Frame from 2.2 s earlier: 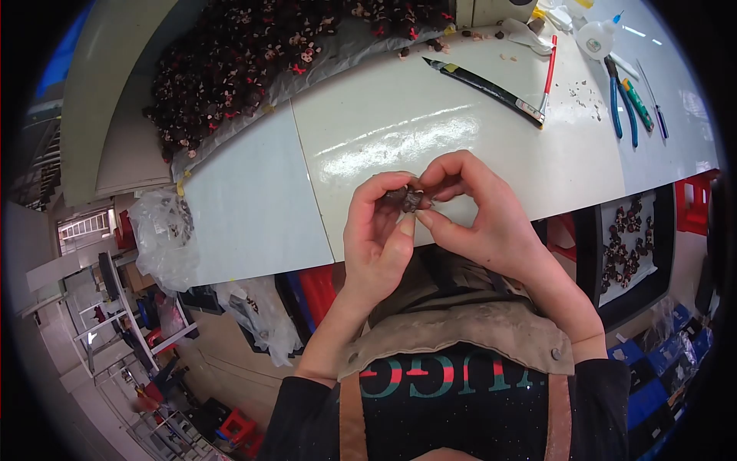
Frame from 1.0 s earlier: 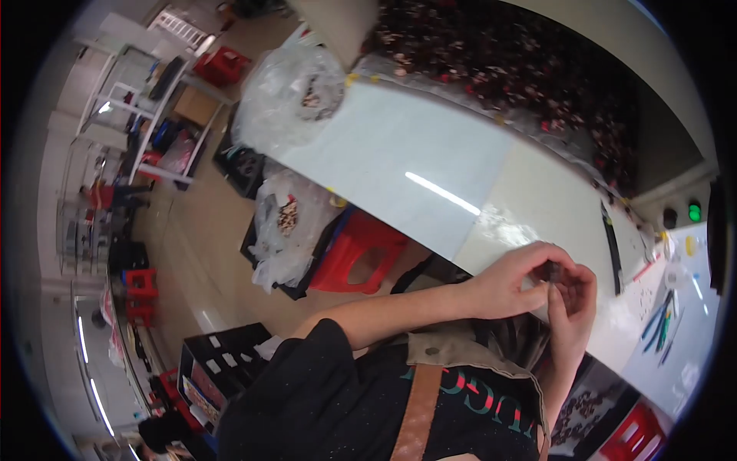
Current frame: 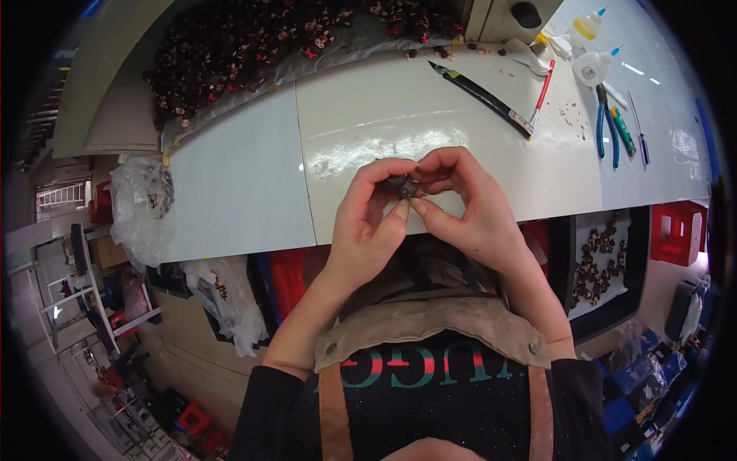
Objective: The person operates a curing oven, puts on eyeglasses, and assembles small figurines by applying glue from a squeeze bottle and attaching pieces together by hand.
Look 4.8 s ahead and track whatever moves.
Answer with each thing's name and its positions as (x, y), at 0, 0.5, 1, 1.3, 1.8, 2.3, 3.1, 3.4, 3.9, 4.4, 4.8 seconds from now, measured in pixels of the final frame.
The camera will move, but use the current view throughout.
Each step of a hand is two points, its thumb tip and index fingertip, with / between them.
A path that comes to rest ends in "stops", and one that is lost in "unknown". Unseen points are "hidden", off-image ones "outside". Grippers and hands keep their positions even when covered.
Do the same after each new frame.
small brown figurine with red bow: (405, 188) (394, 180) (407, 177) (408, 177) (410, 182) (409, 180) (415, 175) (407, 174) (418, 181) (418, 192) (425, 184)
small white wiping cloth: (525, 55) (525, 55) (525, 55) (525, 55) (525, 55) (525, 55) (526, 144) (436, 180) (430, 192) (441, 183) (440, 170)
left hand: (402, 211)/(409, 166) (371, 176)/(387, 147) (381, 170)/(397, 141) (383, 171)/(394, 144) (385, 178)/(384, 151) (386, 174)/(399, 149) (404, 170)/(411, 135) (402, 172)/(405, 134) (411, 170)/(425, 143) (419, 177)/(434, 154) (415, 170)/(427, 139)

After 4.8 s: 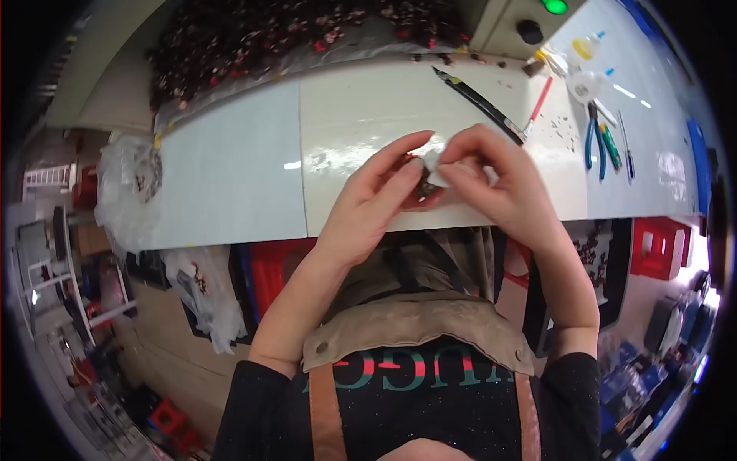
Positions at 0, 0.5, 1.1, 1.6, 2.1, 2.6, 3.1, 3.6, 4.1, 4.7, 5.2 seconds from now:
small white wiping cloth: (435, 169) (450, 186) (445, 187) (456, 140) stops
left hand: (414, 166)/(426, 138) (416, 167)/(423, 139) (413, 165)/(424, 161) (399, 153)/(424, 163) (401, 150)/(422, 164) (403, 156)/(426, 154) (403, 166)/(415, 146) (414, 173)/(412, 139) (419, 176)/(414, 137) (421, 190)/(418, 142) (416, 186)/(419, 141)
right hand: (450, 172)/(451, 162) (441, 192)/(443, 185) (448, 195)/(451, 175) (440, 198)/(450, 170) (422, 203)/(437, 173) (429, 205)/(447, 177) (428, 210)/(440, 181) (423, 209)/(440, 149) (421, 216)/(438, 152) (425, 209)/(444, 153) (424, 211)/(433, 163)

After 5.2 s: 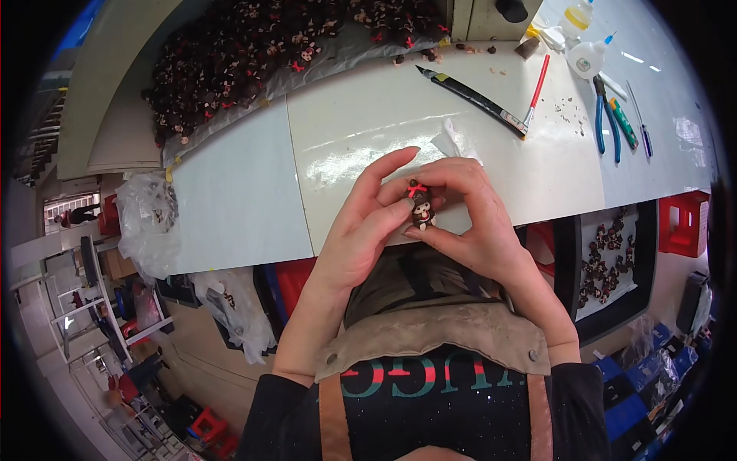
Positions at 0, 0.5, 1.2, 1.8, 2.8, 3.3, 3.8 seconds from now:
small brown figurine with red bow: (420, 204) (409, 191) (419, 199) (418, 197) (416, 199) (427, 195) (417, 201)
left hand: (405, 202)/(408, 151) (410, 205)/(401, 166) (418, 220)/(418, 185) stops
right hand: (420, 225)/(419, 177) (430, 219)/(434, 175) (450, 190)/(447, 185) stops

